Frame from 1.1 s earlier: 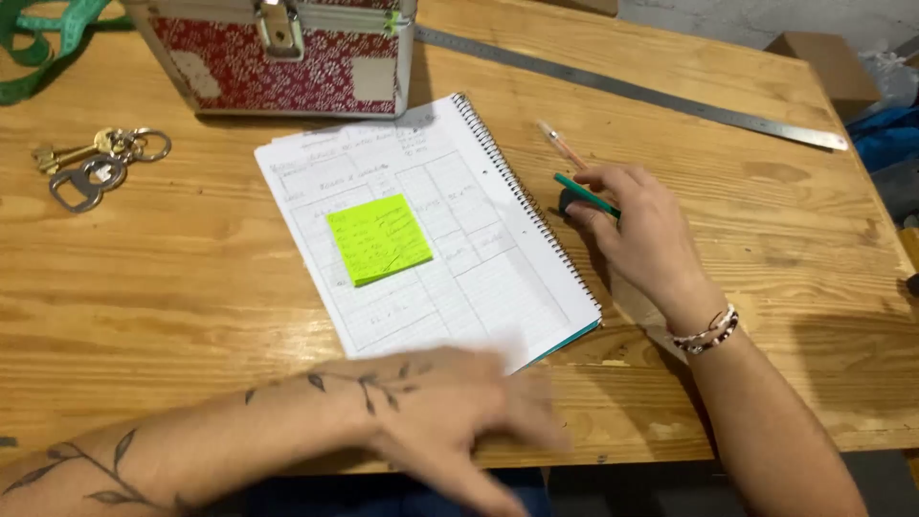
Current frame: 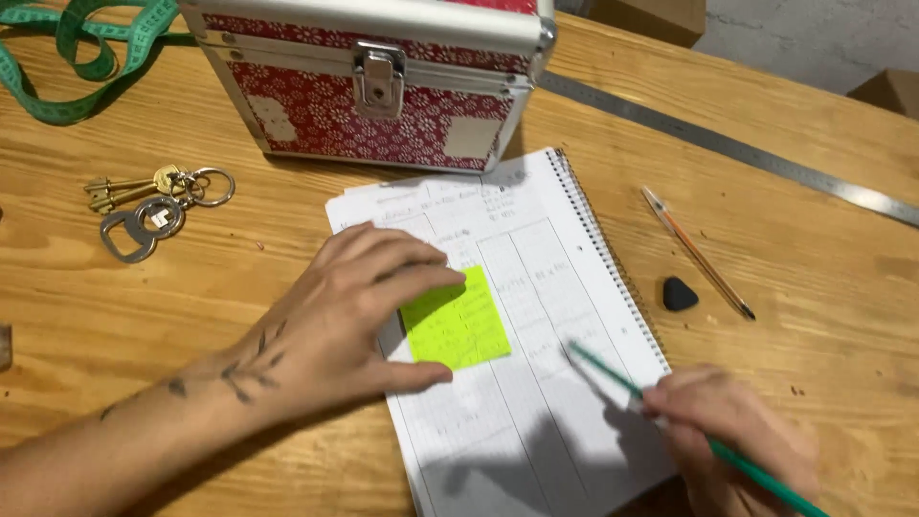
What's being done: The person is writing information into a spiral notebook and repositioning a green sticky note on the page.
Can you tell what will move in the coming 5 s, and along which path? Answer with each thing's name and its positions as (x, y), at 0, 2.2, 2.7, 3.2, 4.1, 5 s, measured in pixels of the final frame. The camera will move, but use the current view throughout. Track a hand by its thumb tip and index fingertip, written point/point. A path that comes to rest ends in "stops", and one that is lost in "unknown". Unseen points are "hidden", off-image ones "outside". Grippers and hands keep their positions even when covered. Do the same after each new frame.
green pencil: (696, 432) (583, 408) (585, 409) (588, 412) (591, 412) (597, 417)
right hand: (675, 423)/(651, 404) (583, 439)/(554, 408) (584, 438)/(552, 413) (584, 441)/(558, 413) (586, 444)/(556, 413) (594, 449)/(564, 414)

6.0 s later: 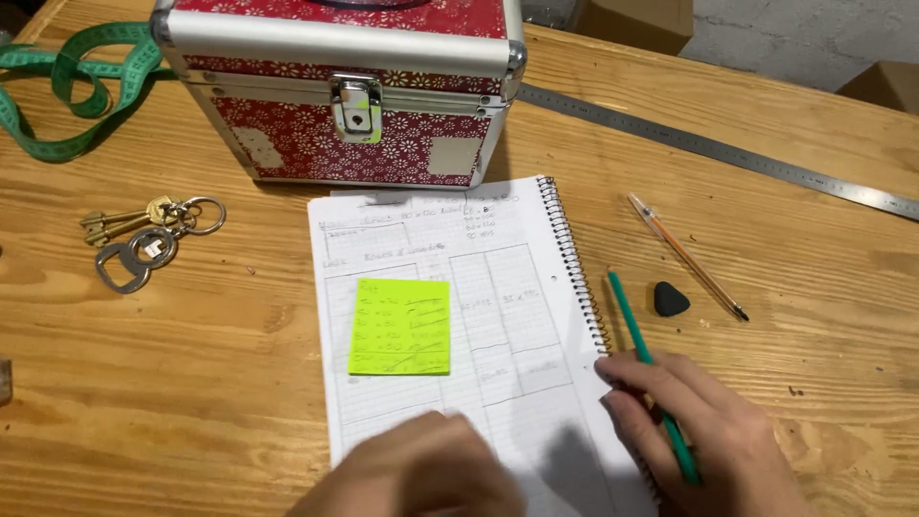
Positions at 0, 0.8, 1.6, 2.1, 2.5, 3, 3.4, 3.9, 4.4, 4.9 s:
green pencil: (652, 376) (644, 384) (687, 369) (675, 374) (673, 376) (675, 374) (681, 378) (681, 380) stops
spiral notebook: (467, 359) (469, 335) stops
green sticky note: (401, 327) (437, 334) (441, 345) stops
left hand: outside/(495, 513) (493, 452)/(515, 408) (494, 455)/(526, 415) stops
right hand: (613, 404)/(603, 369) (662, 416)/(616, 369) (642, 381)/(656, 378) (626, 389)/(639, 387) (622, 391)/(634, 390) (629, 387)/(641, 386) (631, 392)/(646, 391) (629, 393)/(641, 394) (634, 396)/(649, 398) (629, 402)/(642, 403)

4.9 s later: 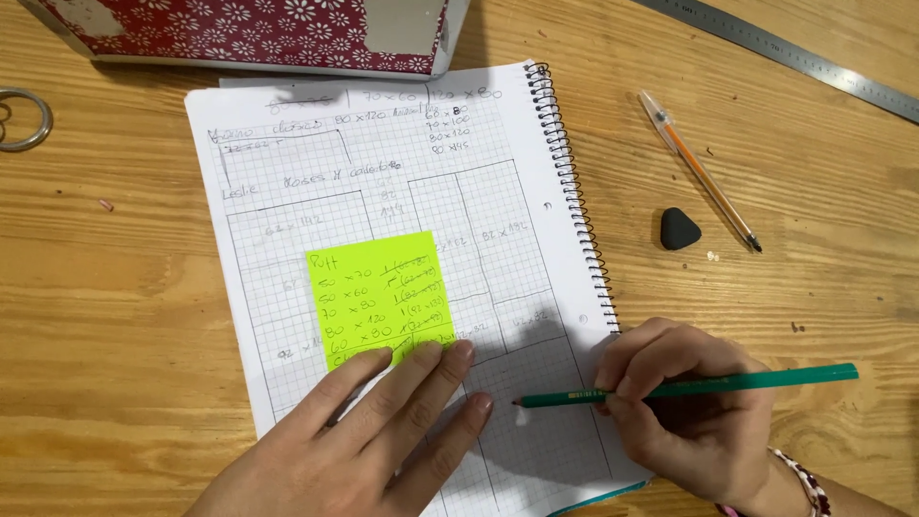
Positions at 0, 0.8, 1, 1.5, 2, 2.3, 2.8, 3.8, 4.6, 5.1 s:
green pencil: (686, 388) (687, 396) (694, 395) (699, 407) (704, 408) (705, 405) (705, 407) (708, 418) (710, 427) (711, 434)
left hand: (434, 458)/(483, 398) (434, 465)/(481, 402) (434, 467)/(480, 403) (435, 467)/(484, 404) (437, 470)/(487, 403) (439, 464)/(488, 401) (445, 479)/(488, 399) (455, 493)/(487, 401) (447, 484)/(484, 402) outside/(486, 402)
right hand: (613, 399)/(629, 402) (614, 406)/(630, 412) (626, 406)/(641, 413) (620, 421)/(639, 424) (630, 427)/(645, 428) (630, 423)/(651, 426) (627, 424)/(648, 430) (629, 432)/(656, 443) (634, 447)/(656, 455) (641, 450)/(661, 467)

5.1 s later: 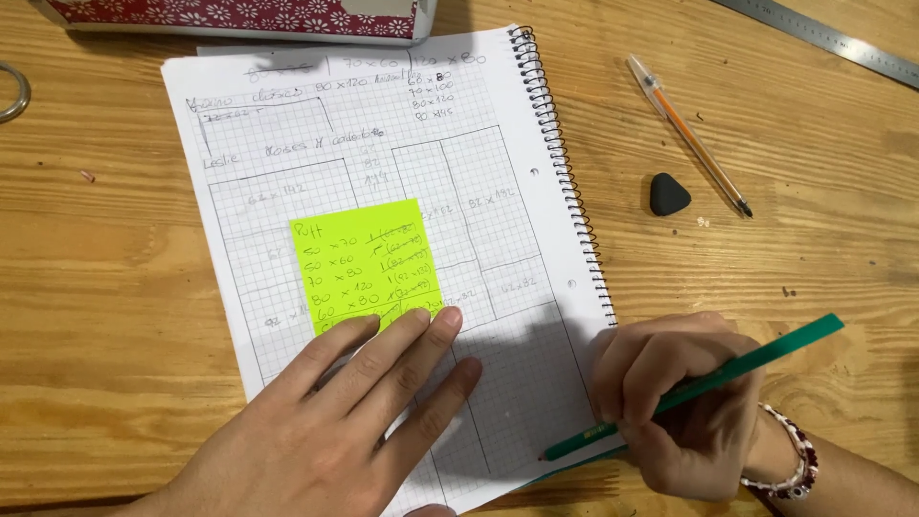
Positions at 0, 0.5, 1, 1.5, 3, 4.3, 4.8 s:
green pencil: (691, 391) (691, 405) (710, 440) (719, 470) outside outside outside
left hand: (462, 513)/(471, 370) (460, 514)/(470, 369) outside/(467, 371) outside/(476, 371) outside/(480, 514) outside/(478, 508) outside/(485, 506)
right hand: (622, 410)/(641, 424) (613, 426)/(637, 439) (609, 454)/(634, 465) (599, 480)/(640, 494) (527, 508)/(541, 505) (543, 499)/(559, 511) (573, 480)/(587, 492)

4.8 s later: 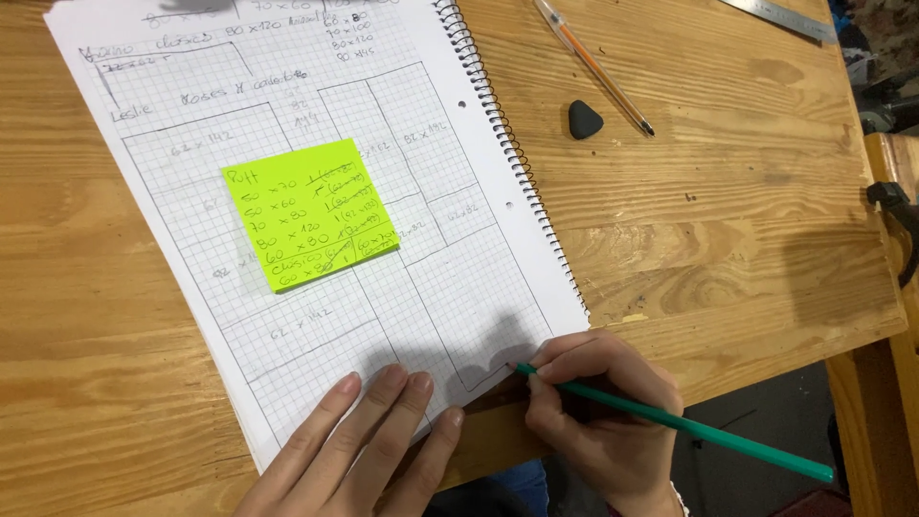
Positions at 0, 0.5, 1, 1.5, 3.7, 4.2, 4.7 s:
green pencil: (668, 419) (688, 425) (699, 427) (722, 419) (552, 237) (562, 224) (561, 222)
left hand: (417, 454)/(457, 407) (427, 434)/(461, 410) stops
right hand: (533, 376)/(545, 380) (552, 367)/(565, 374) (570, 356)/(582, 367) (596, 348)/(615, 362) (541, 252)/(550, 243) (548, 235)/(558, 227) (548, 232)/(561, 225)

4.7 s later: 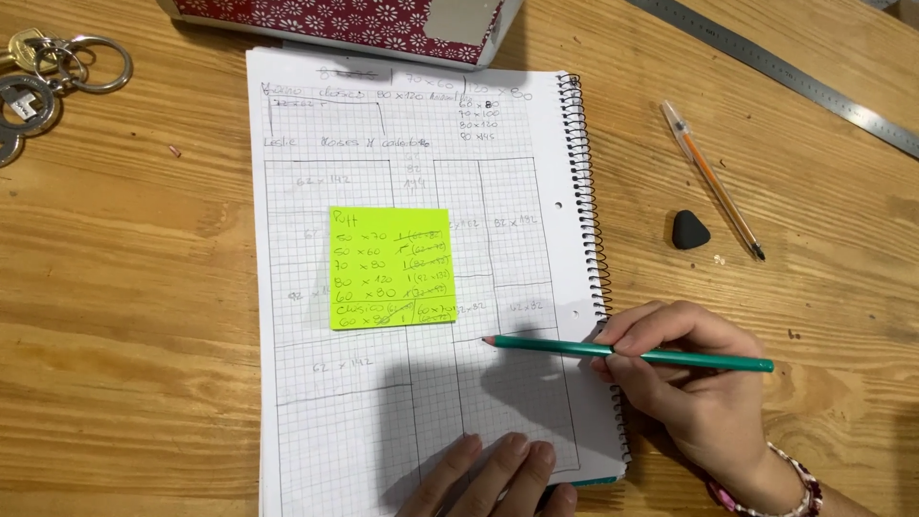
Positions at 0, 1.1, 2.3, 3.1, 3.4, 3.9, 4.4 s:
green pencil: (629, 353) (662, 345) (683, 338) (679, 341) (678, 343) (668, 343) (671, 342)
right hand: (612, 357)/(628, 356) (640, 341)/(659, 344) (668, 335)/(684, 338) (660, 337)/(680, 339) (661, 342)/(677, 339) (644, 342)/(665, 342) (645, 340)/(671, 343)

